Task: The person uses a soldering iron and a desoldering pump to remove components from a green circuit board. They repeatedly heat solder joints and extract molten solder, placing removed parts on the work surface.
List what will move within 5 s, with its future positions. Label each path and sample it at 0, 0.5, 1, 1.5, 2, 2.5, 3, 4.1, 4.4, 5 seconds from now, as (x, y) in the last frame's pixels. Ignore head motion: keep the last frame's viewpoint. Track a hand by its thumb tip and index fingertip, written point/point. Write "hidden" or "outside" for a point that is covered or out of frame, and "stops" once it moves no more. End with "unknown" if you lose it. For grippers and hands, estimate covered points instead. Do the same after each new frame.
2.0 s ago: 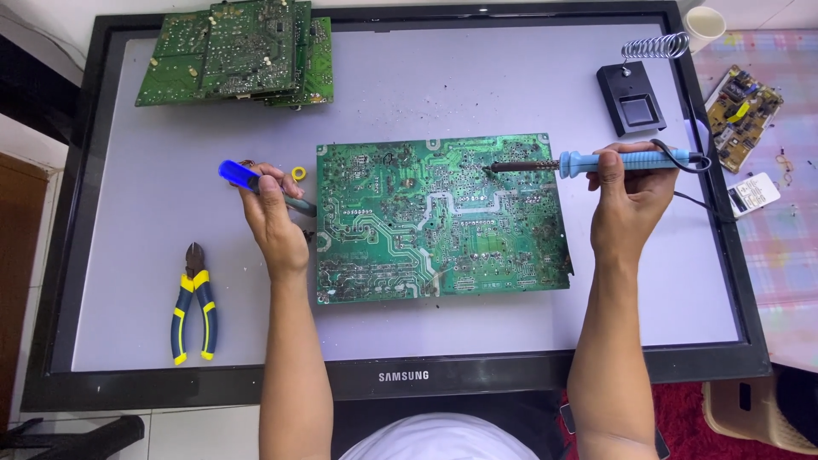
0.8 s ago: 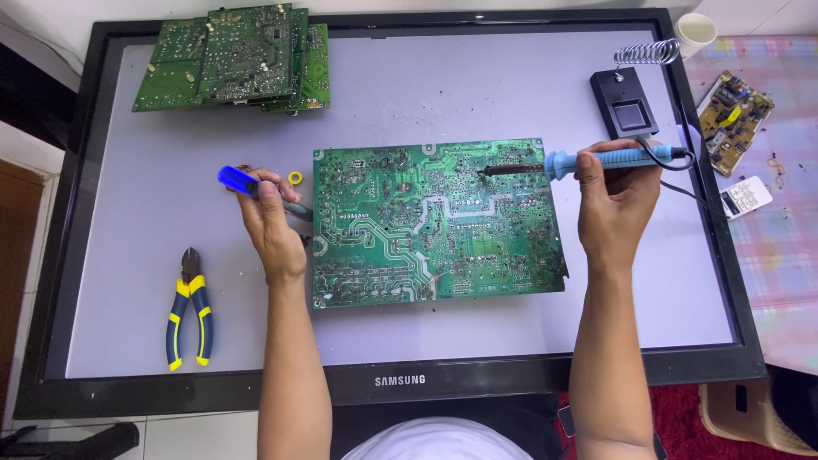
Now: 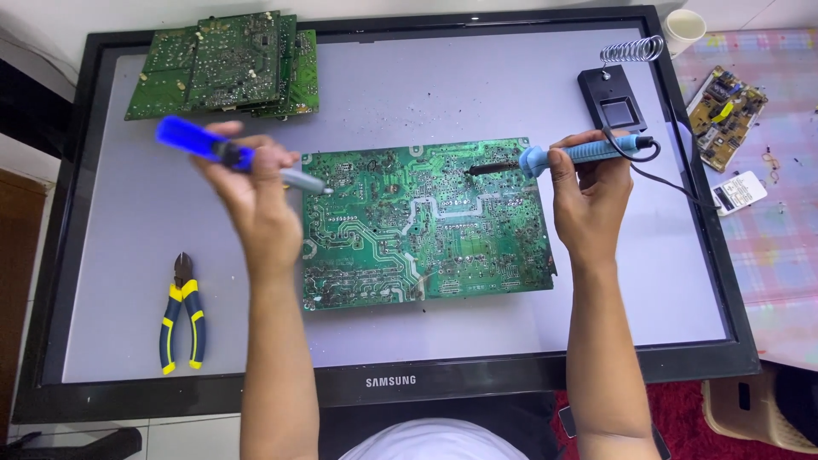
light blue soldering iron: (552, 157) (555, 162) (557, 162) (576, 159) (595, 159) (569, 158) (570, 163) (559, 165) stops
blue and grey desoldering pump: (251, 161) (409, 125) (426, 119) (445, 119) (466, 128) (299, 137) (225, 200) (247, 209) (248, 207) (256, 191)
left hand: (265, 148)/(235, 128) (426, 119)/(422, 107) (441, 110)/(438, 98) (462, 115)/(457, 103) (481, 130)/(478, 124) (313, 124)/(306, 117) (224, 185)/(215, 182) (186, 217)/(251, 202) (196, 205)/(260, 210) (245, 181)/(262, 171)
right hand: (553, 147)/(570, 144) (559, 151)/(577, 149) (561, 151)/(579, 151) (589, 144)/(603, 146) (617, 142)/(633, 150) (586, 142)/(601, 144) (588, 145)/(599, 147) (568, 156)/(583, 154) (571, 167)/(585, 158) (572, 176)/(581, 168)

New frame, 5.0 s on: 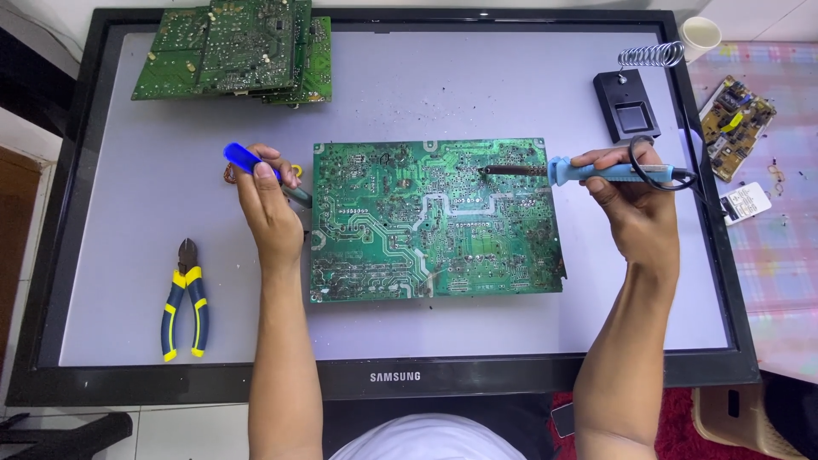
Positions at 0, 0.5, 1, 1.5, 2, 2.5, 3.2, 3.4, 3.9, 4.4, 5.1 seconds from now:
light blue soldering iron: (578, 171) (589, 160) (582, 160) (581, 160) (581, 161) (599, 160) (613, 159) (599, 160) (586, 162) stops
blue and grey desoldering pump: (271, 178) (263, 188) (256, 183) (254, 181) (317, 123) (467, 112) (472, 114) (399, 113) (226, 171) (246, 178) (251, 181)
left hand: (261, 167)/(278, 158) (252, 180)/(265, 166) (267, 174)/(248, 164) (265, 165)/(247, 157) (341, 117)/(319, 94) (491, 112)/(484, 97) (486, 114)/(483, 96) (420, 108)/(413, 94) (231, 158)/(216, 152) (246, 164)/(240, 162) (256, 167)/(250, 165)
right hand: (592, 178)/(602, 170) (609, 147)/(617, 152) (596, 148)/(613, 151) (587, 147)/(608, 148) (590, 150)/(607, 148) (623, 147)/(634, 152) (639, 145)/(651, 152) (623, 145)/(635, 151) (607, 148)/(617, 155) (612, 148)/(624, 152) (612, 144)/(621, 151)

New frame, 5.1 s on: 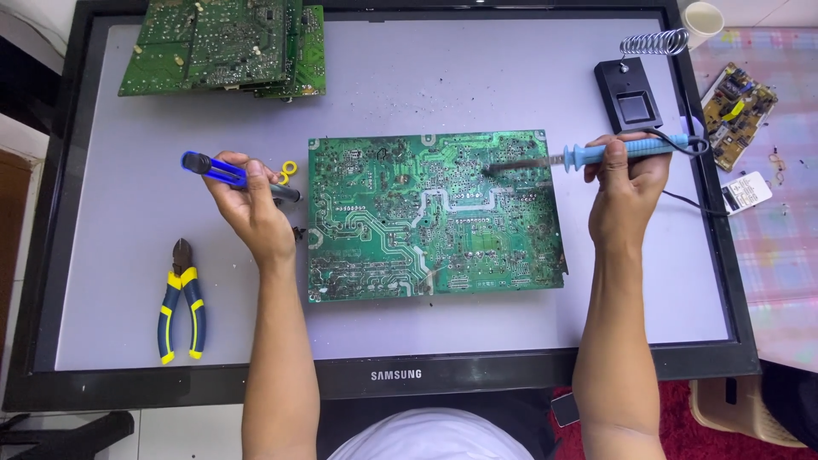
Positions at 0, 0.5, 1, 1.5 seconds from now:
light blue soldering iron: (591, 155) (598, 151) (593, 138) (587, 131)
right hand: (615, 137)/(624, 145) (628, 134)/(629, 134) (619, 117)/(625, 120) (612, 108)/(620, 116)

